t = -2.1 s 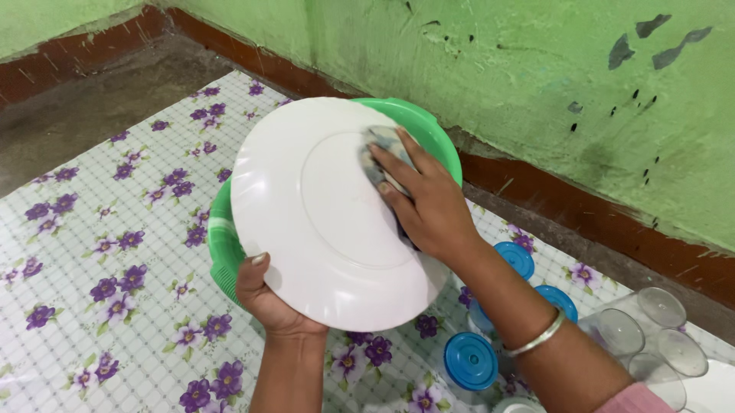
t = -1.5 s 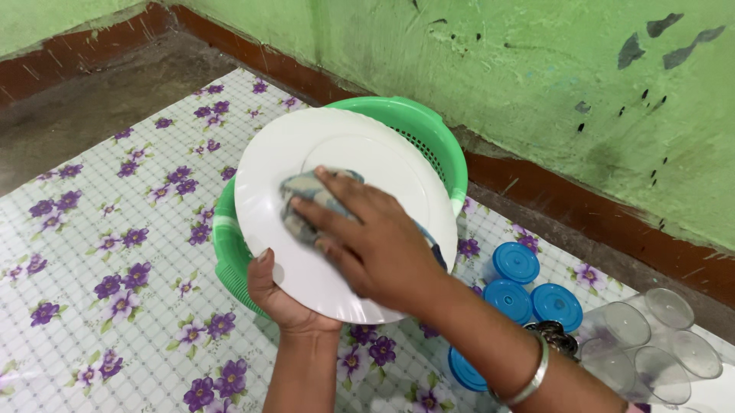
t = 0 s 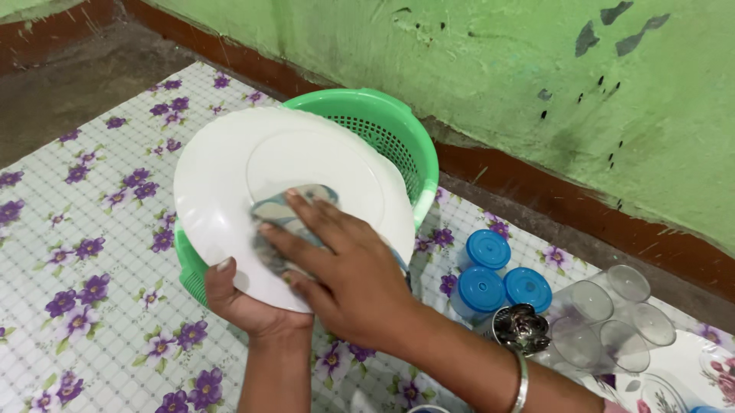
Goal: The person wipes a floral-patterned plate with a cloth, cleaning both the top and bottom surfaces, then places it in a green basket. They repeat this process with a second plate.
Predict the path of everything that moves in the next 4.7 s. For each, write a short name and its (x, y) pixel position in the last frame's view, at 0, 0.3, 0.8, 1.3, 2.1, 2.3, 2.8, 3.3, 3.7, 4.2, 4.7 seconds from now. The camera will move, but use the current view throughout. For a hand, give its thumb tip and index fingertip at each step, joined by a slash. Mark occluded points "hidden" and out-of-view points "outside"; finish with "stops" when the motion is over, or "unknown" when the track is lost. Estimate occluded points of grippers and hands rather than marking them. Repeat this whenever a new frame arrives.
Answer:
white floral plate: (294, 208) (306, 207) (261, 201) (300, 206) (303, 227) (268, 216) (297, 211) (268, 210) (317, 216) (272, 209) (235, 143)
blue-grey patterned cloth: (293, 223) (276, 173) (332, 210) (280, 151) (257, 168) (303, 178) (250, 179) (330, 195) (243, 200) (355, 159) (398, 267)
left hand: (228, 256)/(234, 199) (197, 264)/(231, 183) (192, 263)/(207, 195) (237, 266)/(242, 193) (183, 255)/(208, 197) (170, 266)/(204, 201) (213, 250)/(227, 195) (202, 261)/(212, 202) (195, 259)/(235, 193) (206, 263)/(214, 213) (271, 230)/(256, 201)
right hand: (290, 277)/(267, 228) (280, 218)/(250, 165) (329, 248)/(313, 203) (288, 200)/(259, 151) (263, 212)/(232, 166) (295, 213)/(276, 168) (255, 231)/(222, 184) (319, 225)/(309, 182) (236, 253)/(207, 208) (350, 172)/(346, 141) (382, 253)/(386, 206)

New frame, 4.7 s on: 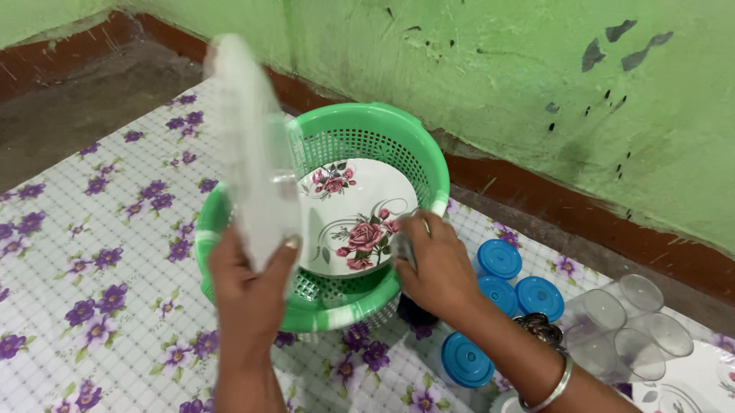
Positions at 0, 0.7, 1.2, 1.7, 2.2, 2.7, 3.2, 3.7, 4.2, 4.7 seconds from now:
white floral plate: (255, 155) (351, 209) (345, 210) (340, 206) (330, 196) stops
blue-grey patterned cloth: (411, 275) (401, 260) stops
green plastic basket: (324, 219) (324, 219) (334, 208) (321, 208) (304, 195) stops
clear jar with blue lid: (497, 260) (497, 260) (497, 260) (497, 260) (497, 260) (497, 260) (497, 254) (486, 223) (562, 197) (562, 197)
clear jar with blue lid: (497, 296) (497, 296) (497, 296) (497, 296) (497, 296) (497, 296) (501, 293) (492, 258) (523, 237) (523, 237)
clear jar with blue lid: (537, 301) (537, 301) (537, 301) (537, 301) (537, 301) (537, 301) (523, 299) (500, 286) (476, 251) (474, 234)
clear jar with blue lid: (465, 360) (465, 360) (465, 360) (465, 360) (465, 360) (465, 360) (469, 325) (441, 283) (447, 301) (467, 271)
steel cup of spoons: (539, 333) (539, 333) (539, 333) (539, 333) (539, 333) (539, 333) (539, 333) (539, 333) (539, 333) (547, 351)
left hand: (290, 239)/(276, 211) (406, 315)/(374, 249) (382, 302)/(382, 267) (367, 285)/(370, 288) (346, 274)/(356, 253) (444, 305)/(411, 236) (477, 351)/(489, 311) (437, 314)/(442, 265) (483, 373)/(465, 326) (463, 412)/(454, 392)
right hand: (396, 262)/(399, 215) (390, 249)/(391, 239) (392, 224)/(384, 208) (406, 216)/(419, 199) (388, 207)/(426, 179) (439, 249)/(459, 218) (474, 296)/(493, 231) (447, 267)/(462, 216) (463, 291)/(481, 228) (497, 361)/(480, 301)

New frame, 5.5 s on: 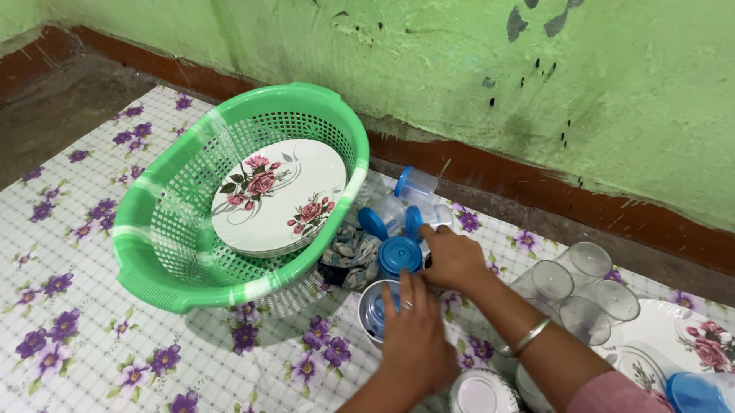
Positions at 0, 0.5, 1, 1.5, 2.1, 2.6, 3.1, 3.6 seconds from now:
white bowl with black leaf pattern: (481, 395) (479, 376) (427, 330) (435, 331) (433, 328) (414, 331) stops
white bowl with black leaf pattern: hidden (557, 384) (511, 392) (523, 386) (506, 384) (477, 369) (447, 328) (445, 326)
clear drinking glass: (582, 264) (582, 264) (558, 258) (438, 199) stops
clear drinking glass: (610, 301) (571, 300) (547, 300) (532, 280) (538, 260) (466, 215) stops
clear drinking glass: (581, 321) (581, 321) (581, 321) (581, 321) (581, 321) (581, 321) (581, 321) (557, 341)
clear drinking glass: (534, 323) (534, 323) (518, 343) (512, 316) (505, 316) (488, 287) stops
white floral plate: (668, 359) (668, 359) (668, 359) (668, 359) (646, 334) (551, 258) (545, 260) (548, 272)
left hand: (448, 347)/(425, 294) (510, 383)/(503, 361) (489, 356)/(490, 308) (513, 384)/(520, 328) (506, 370)/(501, 307) (525, 382)/(525, 360) (468, 349)/(492, 316) (511, 378)/(512, 358)
right hand: (416, 279)/(422, 233) (488, 258)/(518, 209) (533, 255)/(541, 240) (553, 247)/(572, 234) (569, 294)/(557, 287) (483, 238)/(473, 235) (488, 247)/(465, 225) (544, 326)/(561, 307)

